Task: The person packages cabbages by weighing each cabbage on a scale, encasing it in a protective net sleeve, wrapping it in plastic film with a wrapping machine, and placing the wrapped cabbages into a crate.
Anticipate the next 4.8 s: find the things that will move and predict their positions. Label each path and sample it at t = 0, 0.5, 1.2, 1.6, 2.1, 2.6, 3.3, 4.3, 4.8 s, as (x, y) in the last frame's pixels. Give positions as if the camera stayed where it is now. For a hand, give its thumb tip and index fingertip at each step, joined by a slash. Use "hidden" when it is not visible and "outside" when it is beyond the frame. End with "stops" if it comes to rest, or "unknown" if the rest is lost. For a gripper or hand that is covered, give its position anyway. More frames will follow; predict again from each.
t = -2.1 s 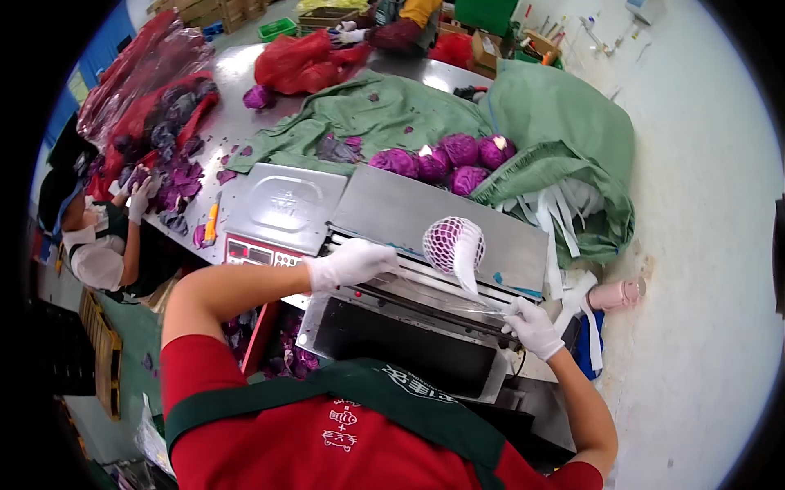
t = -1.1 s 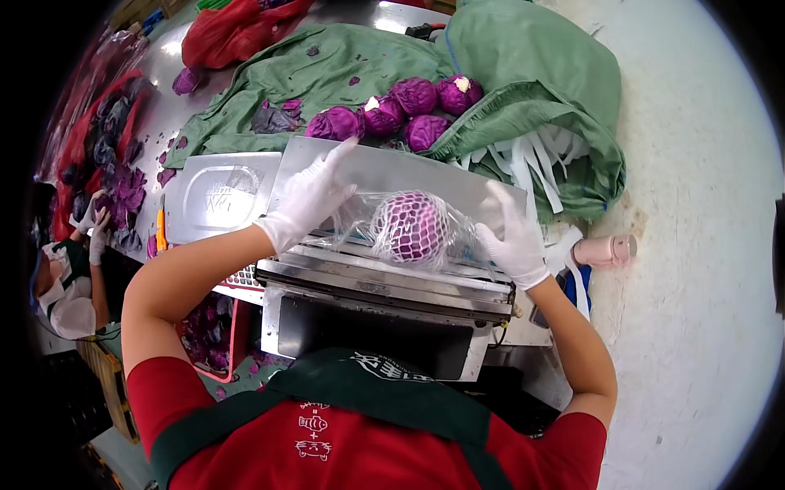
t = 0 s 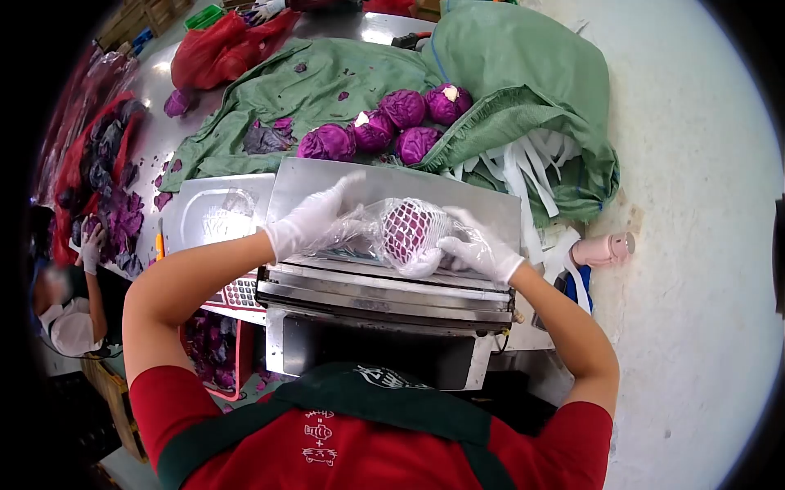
small netted purple cabbage: (411, 233) (416, 274) (400, 374) (400, 393) (400, 394) (324, 433) (330, 460) (523, 479) (523, 479)
clear plastic film sheet: (402, 234) (413, 274) (391, 365) (388, 386) (400, 389) (329, 427) (329, 457) (523, 479) (523, 479)
left hand: (368, 225)/(369, 198) (396, 296)/(410, 231) (343, 394)/(346, 381) (315, 381)/(322, 391) (395, 406)/(402, 393) (292, 374)/(321, 415) (315, 429)/(354, 430) (357, 335)/(363, 311) (333, 154)/(328, 121)
right hand: (439, 239)/(436, 234) (434, 312)/(434, 236) (438, 389)/(428, 373) (455, 387)/(450, 401) (408, 404)/(404, 396) (357, 410)/(358, 410) (376, 458)/(370, 433) (552, 479)/(555, 486) (570, 437)/(581, 435)

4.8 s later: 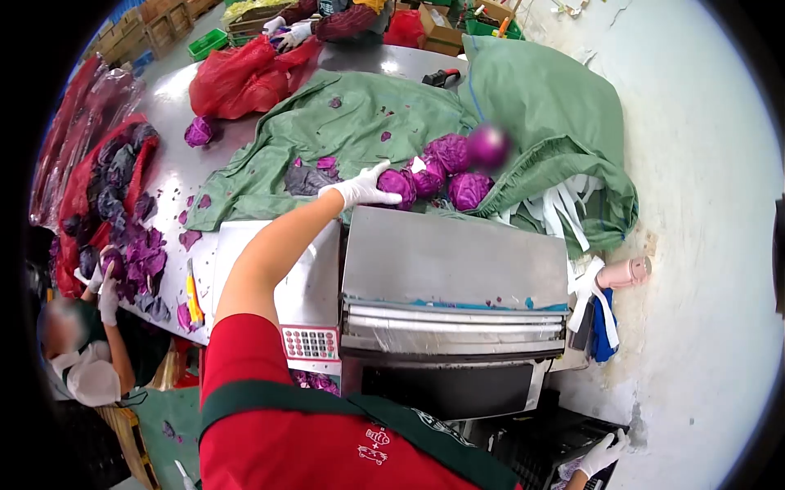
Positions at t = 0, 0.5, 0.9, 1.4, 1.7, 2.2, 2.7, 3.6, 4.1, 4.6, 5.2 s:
large purple cabbage: (394, 189) (369, 149) (443, 207) (501, 274) (512, 279) (496, 281) (496, 281) (496, 281) (496, 281) (492, 341) (475, 429)
white foam net sleeve: hidden hidden hidden hidden (555, 220) (563, 333) (558, 394) (543, 405) (473, 228) (495, 322) (492, 417)
left hand: (397, 202)/(384, 165) (347, 122)/(375, 136) (447, 202)/(440, 164) (494, 305)/(534, 261) (518, 326)/(541, 261) (559, 313)/(557, 318) (544, 385)/(530, 355) (513, 417)/(513, 408) (424, 215)/(405, 225) (463, 285)/(496, 288) (438, 360)/(486, 377)
right hand: (614, 435)/(622, 432) (545, 281)/(542, 264) (507, 195)/(480, 198) (583, 252)/(577, 253) (571, 226)/(573, 225) (579, 374)/(569, 369) (571, 369)/(565, 369) (580, 347)/(574, 352) (521, 226)/(513, 231) (547, 309)/(538, 299) (572, 376)/(543, 375)

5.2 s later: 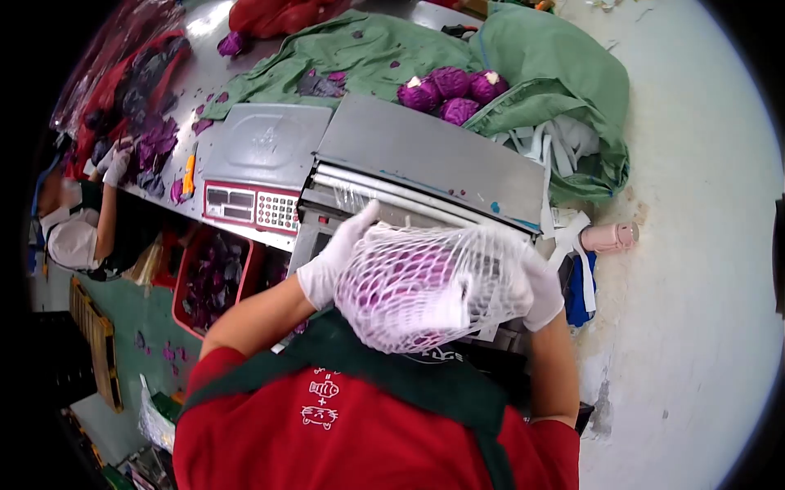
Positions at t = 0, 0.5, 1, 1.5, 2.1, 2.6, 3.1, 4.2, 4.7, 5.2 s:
large purple cabbage: (402, 289) (418, 332) (474, 211) (464, 156) (464, 167) (460, 166) (460, 166) (426, 295) (425, 320) (406, 333)
white foam net sleeve: (427, 288) (418, 342) (473, 206) (463, 158) (464, 167) (461, 163) (461, 163) (426, 295) (425, 320) (406, 333)
clear plastic film sheet: hidden hidden hidden hidden hidden (450, 224) (504, 141) (432, 286) (426, 317) (409, 334)
left hand: (379, 199)/(424, 230) (386, 203)/(428, 242) (421, 127)/(459, 149) (442, 124)/(440, 105) (461, 190)/(453, 119) (356, 195)/(388, 190) (409, 177)/(442, 90) (391, 297)/(400, 283) (321, 279)/(335, 288) (392, 324)/(400, 323)
right hand: (516, 237)/(484, 231) (443, 298)/(431, 276) (543, 191)/(508, 160) (488, 129)/(476, 122) (509, 150)/(499, 145) (508, 245)/(502, 235) (578, 159)/(580, 139) (469, 300)/(446, 296) (497, 319)/(487, 333) (432, 325)/(416, 319)

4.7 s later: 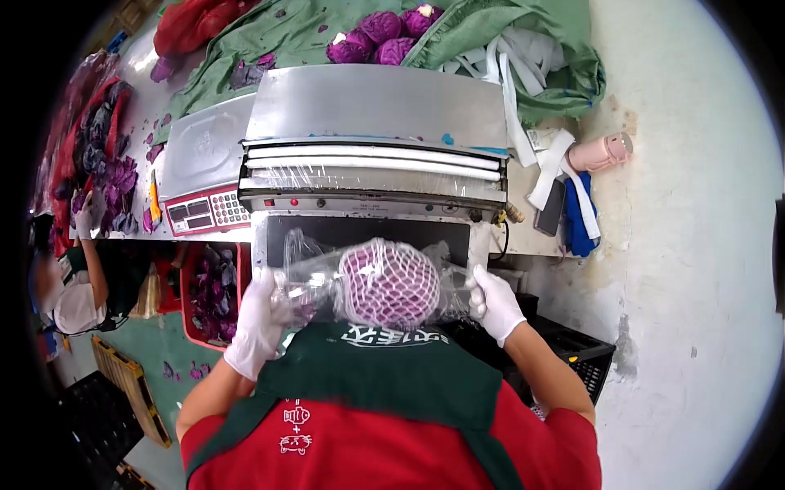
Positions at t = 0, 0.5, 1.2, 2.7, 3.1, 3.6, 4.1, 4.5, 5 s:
large purple cabbage: (388, 284) (383, 300) (297, 385) (523, 449) hidden hidden hidden hidden hidden
white foam net sleeve: (388, 284) (383, 300) (299, 384) (523, 449) hidden hidden hidden hidden hidden
medium purple cabbage: hidden hidden hidden (306, 16) (331, 27) (272, 24) (191, 135) (190, 141) (183, 147)
white foam net sleeve: hidden hidden hidden hidden hidden hidden (508, 98) (536, 89) (443, 179)
clear plastic film sheet: (380, 282) (382, 300) (301, 391) (523, 449) hidden hidden hidden hidden hidden
left hand: (268, 266)/(286, 272) (367, 293)/(377, 289) (362, 299)/(377, 292) (280, 65)/(275, 34) (319, 36)/(347, 11) (276, 19)/(254, 20) (201, 146)/(165, 124) (191, 150)/(171, 135) (377, 189)/(379, 184)
right hand: (477, 266)/(468, 284) (409, 286)/(390, 282) (367, 378)/(355, 321) (511, 271)/(516, 259) (527, 228)/(527, 218) (520, 182)/(518, 174) (518, 112)/(522, 111) (534, 83)/(536, 86) (477, 149)/(475, 151)

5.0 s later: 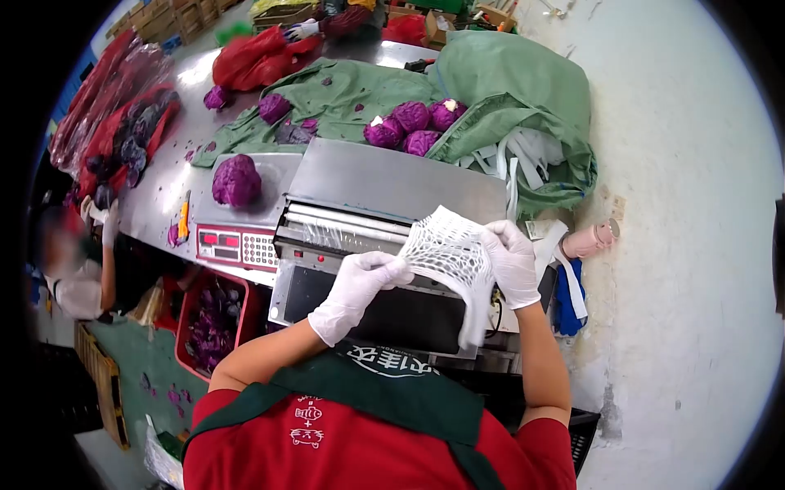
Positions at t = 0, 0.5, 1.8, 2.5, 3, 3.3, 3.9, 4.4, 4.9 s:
medium purple cabbage: (237, 181) (237, 181) (237, 181) (243, 278) (363, 312) (397, 215) (412, 190) (396, 179) (396, 179)
white foam net sleeve: (451, 255) (409, 308) (249, 181) (256, 276) (365, 313) (401, 223) (412, 198) (397, 184) (397, 184)
clear plastic film sheet: hidden hidden hidden hidden hidden hidden hidden (385, 245) (389, 171)
left hand: (400, 256)/(402, 253) (337, 254)/(342, 247) (219, 195)/(219, 194) (224, 234)/(245, 229) (299, 253)/(323, 231) (380, 196)/(380, 171) (393, 148)/(406, 166) (295, 221)/(322, 208) (296, 157)/(301, 147)
right hand: (479, 233)/(477, 235) (351, 255)/(338, 243) (263, 160)/(257, 169) (238, 229)/(239, 230) (394, 270)/(363, 269) (431, 175)/(398, 175) (438, 160)/(419, 169) (484, 262)/(468, 246) (514, 163)/(511, 161)

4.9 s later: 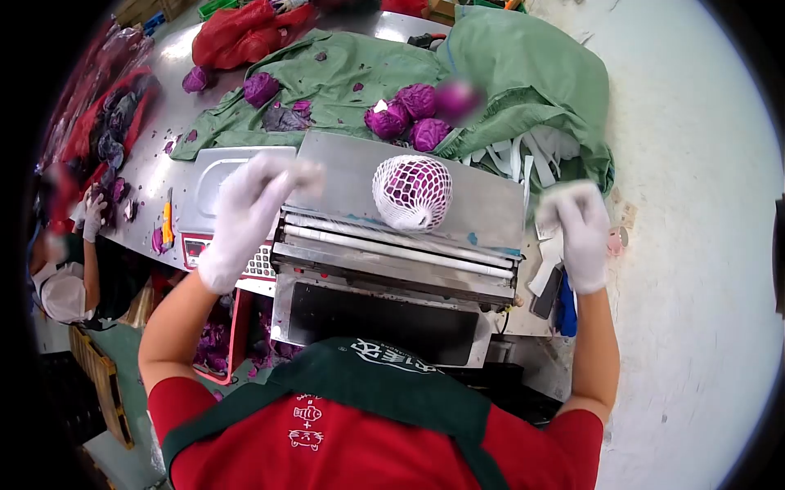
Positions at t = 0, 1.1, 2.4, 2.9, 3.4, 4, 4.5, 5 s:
medium purple cabbage: (412, 191) (396, 336) (339, 409) (385, 435) (510, 483) (514, 428) hidden hidden
white foam net sleeve: (412, 194) (396, 335) (343, 405) (381, 429) (508, 480) (512, 425) hidden hidden
clear plastic film sheet: (420, 206) (377, 325) (338, 406) (386, 436) (510, 483) (515, 428) hidden hidden
left hand: (297, 185)/(302, 166) (336, 355)/(332, 350) (343, 367)/(351, 371) (425, 401)/(438, 382) (510, 426)/(509, 424) (466, 391)/(466, 390) (358, 307)/(364, 297) (268, 74)/(237, 67)
right hand: (559, 199)/(556, 197) (452, 352)/(444, 330) (339, 375)/(333, 355) (400, 445)/(417, 401) outside/(522, 475) (524, 429)/(529, 425) (555, 415)/(572, 404) (483, 267)/(487, 259)

